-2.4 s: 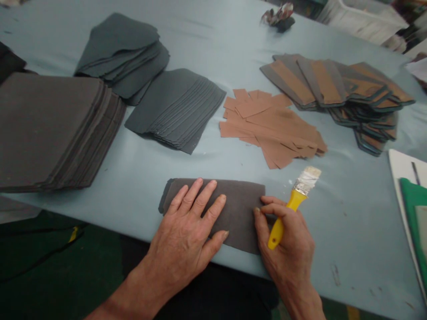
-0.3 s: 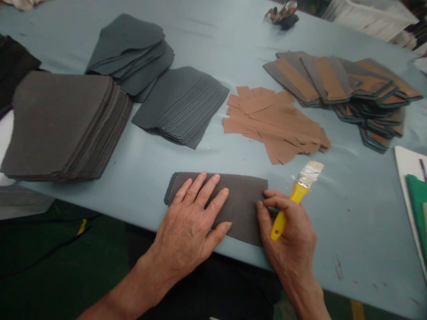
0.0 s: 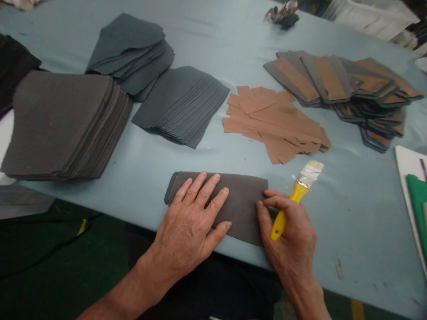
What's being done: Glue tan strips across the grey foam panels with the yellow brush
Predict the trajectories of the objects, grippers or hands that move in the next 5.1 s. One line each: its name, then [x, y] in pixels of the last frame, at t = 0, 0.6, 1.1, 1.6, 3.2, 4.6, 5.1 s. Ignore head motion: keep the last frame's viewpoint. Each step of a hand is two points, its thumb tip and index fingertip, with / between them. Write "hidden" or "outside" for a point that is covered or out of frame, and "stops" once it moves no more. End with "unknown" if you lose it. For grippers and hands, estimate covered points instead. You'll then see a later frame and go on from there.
yellow-handled glue brush: [298, 196] [297, 196] [297, 196] [298, 195] [259, 201] [212, 195] [211, 196]
left hand: [227, 220]/[228, 190] [228, 220]/[227, 190] [228, 220]/[227, 190] [228, 219]/[227, 190] [256, 236]/[247, 200] [253, 219]/[257, 196] [252, 221]/[255, 196]
right hand: [261, 203]/[263, 204] [261, 204]/[263, 206] [261, 205]/[264, 207] [261, 205]/[263, 206] [286, 212]/[261, 200] [194, 176]/[203, 201] [194, 179]/[202, 199]

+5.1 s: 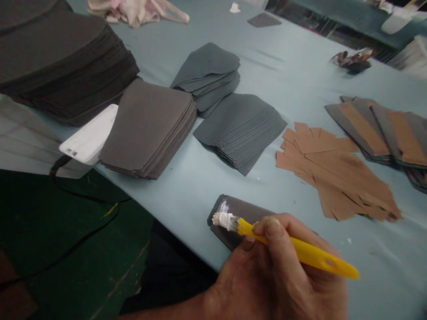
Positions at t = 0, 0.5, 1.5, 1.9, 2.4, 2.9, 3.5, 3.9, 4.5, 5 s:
yellow-handled glue brush: [280, 243] [278, 237] [281, 242] [401, 275] outside outside outside outside outside outside
left hand: [299, 276]/[303, 246] [297, 273]/[300, 246] [299, 281]/[305, 255] [303, 293]/[297, 245] [297, 280]/[302, 245] [296, 279]/[302, 245] [301, 284]/[301, 246] [303, 286]/[300, 245] stops
right hand: [265, 218]/[260, 237] [268, 222]/[260, 241] [276, 218]/[266, 247] [423, 252]/[383, 266] outside outside/[399, 309] outside/[406, 312] outside/[409, 315] outside/[405, 312] outside/[402, 311]

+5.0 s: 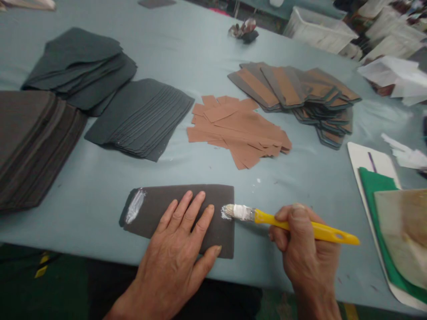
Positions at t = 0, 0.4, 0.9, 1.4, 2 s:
yellow-handled glue brush: [288, 224] [288, 224] [297, 227] [309, 228] [306, 221]
left hand: [218, 241]/[216, 208] [218, 241]/[215, 208] [217, 241]/[215, 209] [209, 241]/[213, 208] [207, 241]/[212, 209]
right hand: [295, 202]/[277, 223] [297, 203]/[279, 222] [299, 204]/[282, 223] [323, 207]/[298, 221] [328, 210]/[295, 211]

